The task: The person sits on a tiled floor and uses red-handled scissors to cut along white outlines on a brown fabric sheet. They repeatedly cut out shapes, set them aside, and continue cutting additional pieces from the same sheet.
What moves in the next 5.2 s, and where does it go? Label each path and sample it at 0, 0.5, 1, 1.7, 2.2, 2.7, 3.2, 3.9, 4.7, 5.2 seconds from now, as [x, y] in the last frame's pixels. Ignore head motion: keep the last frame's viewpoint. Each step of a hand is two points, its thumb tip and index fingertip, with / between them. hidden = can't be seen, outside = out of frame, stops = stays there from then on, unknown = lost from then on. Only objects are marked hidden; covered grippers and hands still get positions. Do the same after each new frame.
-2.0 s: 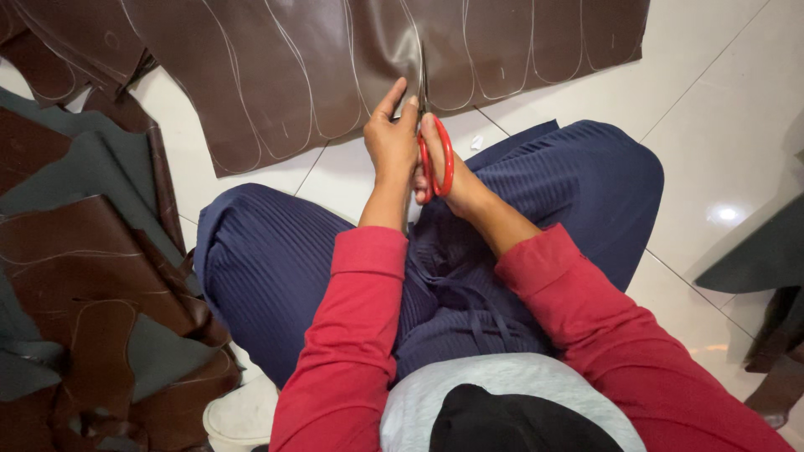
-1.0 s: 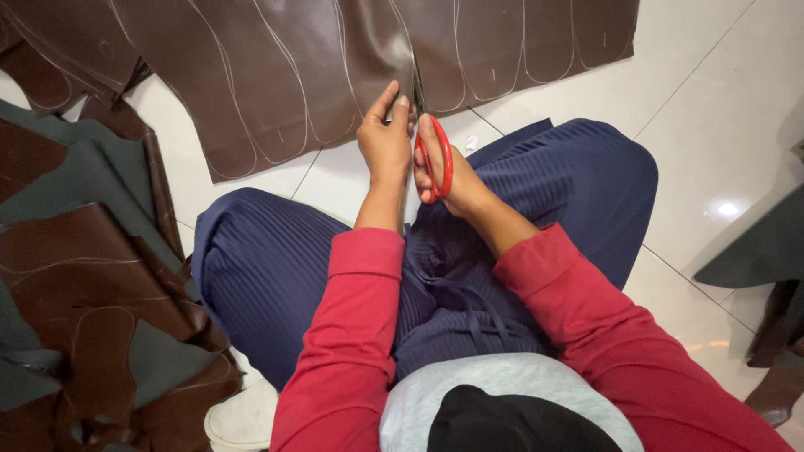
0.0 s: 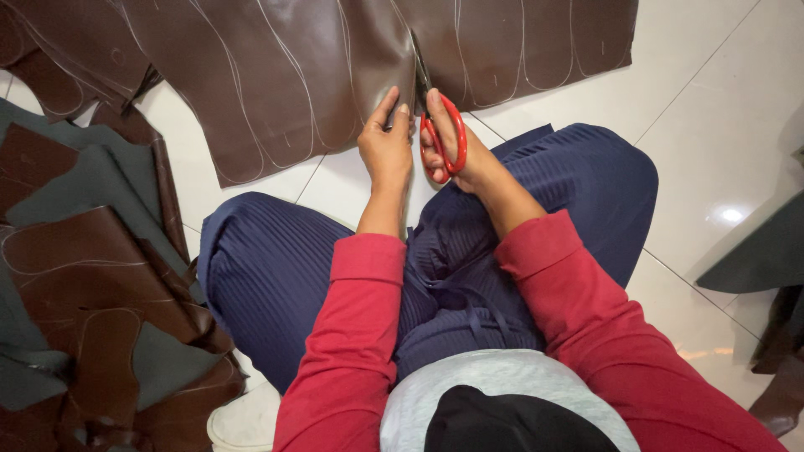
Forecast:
red-handled scissors: [433, 107] [440, 104] [434, 68] [439, 68] [425, 44] [423, 44] [419, 44] [412, 25] [408, 21] outside
brown sheet with white outlines: [392, 60] [384, 57] [372, 46] [370, 46] [369, 39] [370, 38] [365, 36] [367, 28] [368, 25] [370, 16]
left hand: [405, 108]/[396, 90] [395, 107]/[378, 84] [397, 105]/[377, 79] [390, 108]/[373, 80] [386, 107]/[372, 78] [385, 106]/[371, 79] [386, 107]/[373, 79] stops
right hand: [435, 90]/[432, 142] [438, 91]/[443, 140] [430, 51]/[435, 108] [433, 50]/[450, 103] [422, 26]/[432, 81] [419, 28]/[433, 83] [414, 32]/[426, 84] [407, 10]/[417, 67] [401, 12]/[412, 69] outside/[405, 48]

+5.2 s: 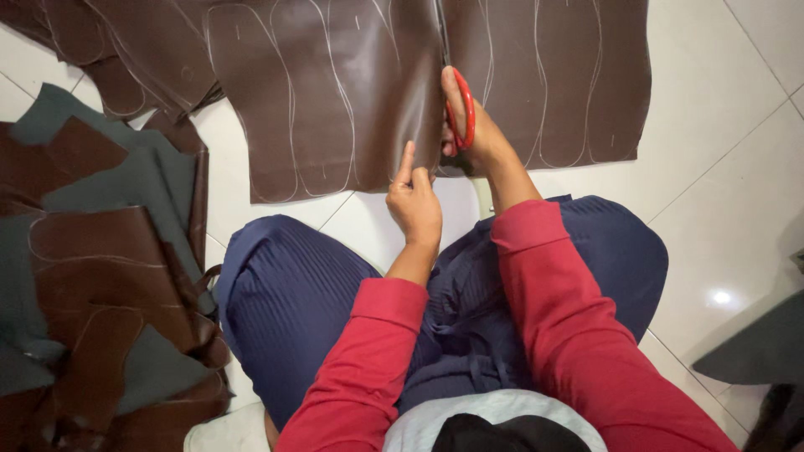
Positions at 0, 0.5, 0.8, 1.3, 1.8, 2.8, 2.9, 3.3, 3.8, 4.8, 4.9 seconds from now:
red-handled scissors: [451, 75] [453, 57] [455, 44] [455, 48] [537, 52] [703, 44] [703, 46] [710, 43] [722, 44] [573, 93] [571, 89]
brown sheet with white outlines: [415, 88] [416, 85] [413, 85] [388, 93] [419, 84] [550, 69] [550, 73] [573, 67] outside [290, 50] [290, 50]
brown sheet with white outlines and X marks: hidden hidden hidden hidden hidden hidden hidden hidden hidden [105, 313] [114, 292]
left hand: [419, 170]/[411, 143] [411, 175]/[403, 147] [411, 177]/[404, 146] [412, 176]/[406, 149] [479, 171]/[481, 141] [482, 106]/[444, 83] [487, 108]/[448, 89] [513, 98]/[482, 87] outside [137, 257]/[120, 257] [143, 218]/[157, 221]
right hand: [449, 69]/[443, 121] [448, 51]/[440, 99] [450, 34]/[447, 86] [443, 43]/[448, 86] [501, 96]/[542, 78] [659, 47]/[658, 73] [664, 48]/[658, 74] [672, 45]/[659, 67] [688, 40]/[669, 61] [555, 124]/[583, 129] [554, 121]/[579, 124]

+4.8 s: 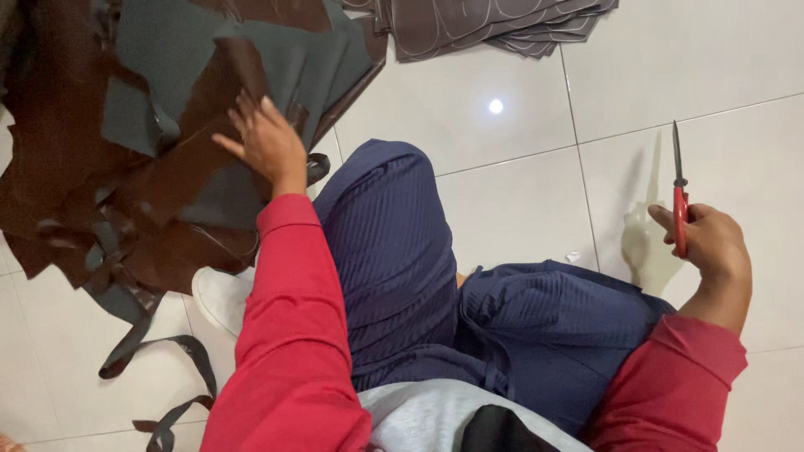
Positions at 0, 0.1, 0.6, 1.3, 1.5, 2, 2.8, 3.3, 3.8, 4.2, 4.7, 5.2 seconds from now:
red-handled scissors: [680, 195] [680, 190] [761, 208] [628, 200] [697, 194] [706, 207] [543, 257] [552, 245] [546, 233] [546, 230] [547, 232] [555, 226]
brown sheet with white outlines and X marks: [214, 119] [238, 105] [557, 148] [534, 134] [585, 152] [629, 160] [596, 148] [572, 154] [568, 152] stops
left hand: [267, 94]/[250, 89] [300, 65]/[300, 79] [570, 288]/[604, 258] [476, 132]/[464, 100] [518, 141]/[498, 101] [560, 162]/[568, 123] [515, 144]/[502, 94] [530, 191]/[512, 178] [548, 188]/[549, 170] [555, 183]/[552, 161] [550, 193]/[547, 171] [553, 197]/[549, 171]
right hand: [649, 210]/[669, 232] [649, 208]/[667, 225] [728, 200]/[712, 221] [618, 225]/[633, 234] [718, 191]/[732, 192] [672, 211]/[705, 231] [549, 249]/[509, 266] [559, 232]/[519, 252] [553, 224]/[517, 249] [553, 225]/[517, 251] [556, 225]/[516, 250] [568, 219]/[527, 243]

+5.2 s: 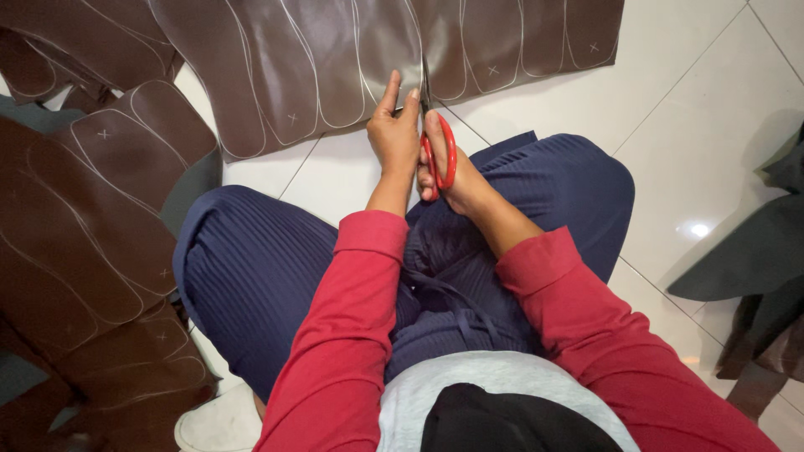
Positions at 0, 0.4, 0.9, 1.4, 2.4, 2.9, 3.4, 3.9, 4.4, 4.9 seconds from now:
red-handled scissors: [432, 126] [432, 125] [435, 114] [435, 107] [436, 79] [434, 78] [440, 76] [434, 50] [427, 36] [424, 33]
brown sheet with white outlines and X marks: [396, 48] [396, 47] [395, 46] [393, 45] [386, 39] [387, 41] [385, 36] [378, 33] [377, 28] [377, 26]
left hand: [416, 94]/[394, 73] [415, 93]/[394, 73] [412, 93]/[395, 71] [411, 90]/[392, 69] [405, 89]/[385, 65] stops
right hand: [436, 112]/[423, 158] [432, 116]/[425, 161] [436, 99]/[426, 148] [437, 90]/[429, 139] [439, 61]/[430, 118] [433, 61]/[426, 115] [438, 62]/[440, 113] [427, 39]/[437, 93] [422, 21]/[433, 76] [419, 20]/[431, 75]

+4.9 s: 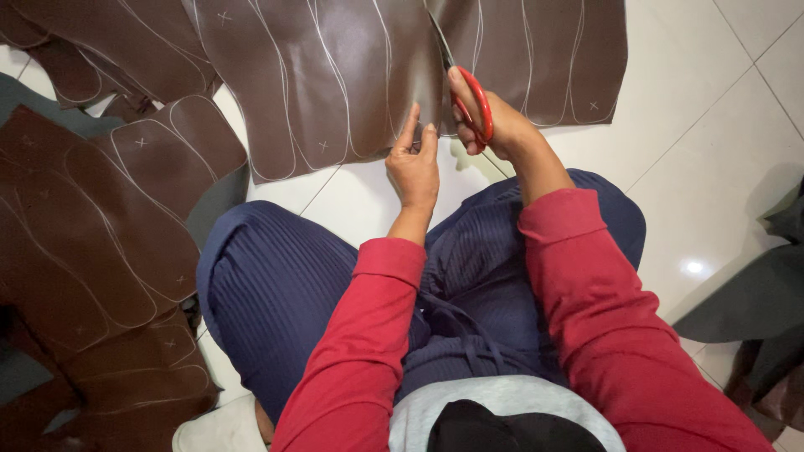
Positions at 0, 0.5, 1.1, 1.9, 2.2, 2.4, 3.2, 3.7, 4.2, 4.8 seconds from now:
red-handled scissors: [459, 79] [453, 64] [453, 62] [448, 38] [449, 33] [452, 22] [444, 55] outside [616, 20] outside
brown sheet with white outlines and X marks: [412, 68] [411, 60] [412, 58] [414, 43] [417, 40] [421, 38] [418, 28] [526, 14] [601, 14] outside
left hand: [432, 127]/[415, 103] [435, 129]/[418, 105] [434, 129]/[418, 106] [437, 130]/[422, 106] [438, 130]/[423, 107] [438, 134]/[426, 110] [413, 123]/[407, 104] [473, 142]/[467, 132] [437, 87]/[404, 71] [490, 66]/[455, 37]
right hand: [455, 68]/[461, 117] [445, 51]/[449, 100] [445, 50]/[453, 101] [442, 28]/[446, 83] [441, 24]/[446, 79] [444, 12]/[444, 65] [425, 67]/[461, 76] [595, 11]/outside [594, 29]/[612, 33] [576, 18]/[590, 34]

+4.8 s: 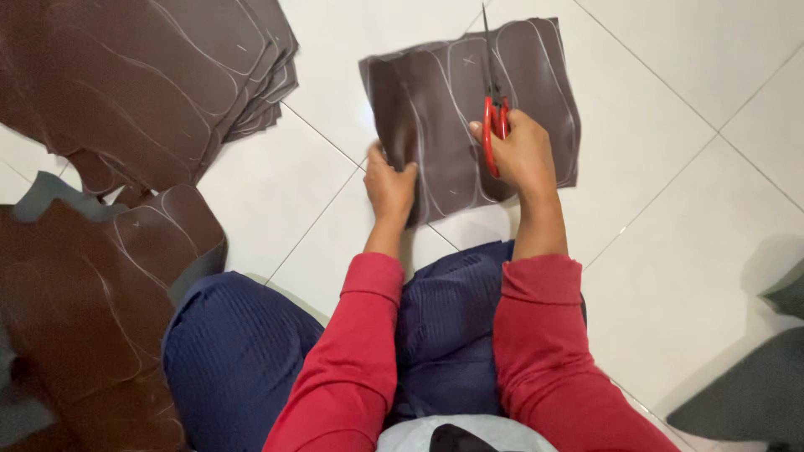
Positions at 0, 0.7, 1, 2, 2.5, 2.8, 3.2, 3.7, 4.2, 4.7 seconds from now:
red-handled scissors: [492, 105] [547, 66] [524, 69] [513, 79] [601, 80] [431, 144] [508, 130] [514, 125] [470, 133] [350, 286]
brown sheet with white outlines and X marks: [467, 119] [282, 65] [76, 157] [76, 157] hidden hidden hidden hidden hidden hidden
brown sheet with white outlines and X marks: [94, 289] [94, 289] [94, 289] [104, 272] [286, 181] [296, 178] [380, 143] [404, 134] [334, 148] [331, 155]
left hand: [416, 162]/[382, 138] [288, 19]/[255, 18] [55, 141]/outside [216, 161]/[197, 123] [399, 167]/[353, 123] [301, 220]/[248, 233] [363, 210]/[323, 192] [262, 211]/[240, 216] [164, 206]/[141, 214] [314, 222]/[299, 229]
right hand: [473, 127]/[496, 137] [508, 87]/[517, 103] [491, 94]/[502, 113] [484, 105]/[496, 118] [566, 79]/[570, 94] [423, 159]/[446, 152] [503, 140]/[517, 143] [508, 147]/[532, 144] [449, 146]/[479, 147] [342, 278]/[346, 304]

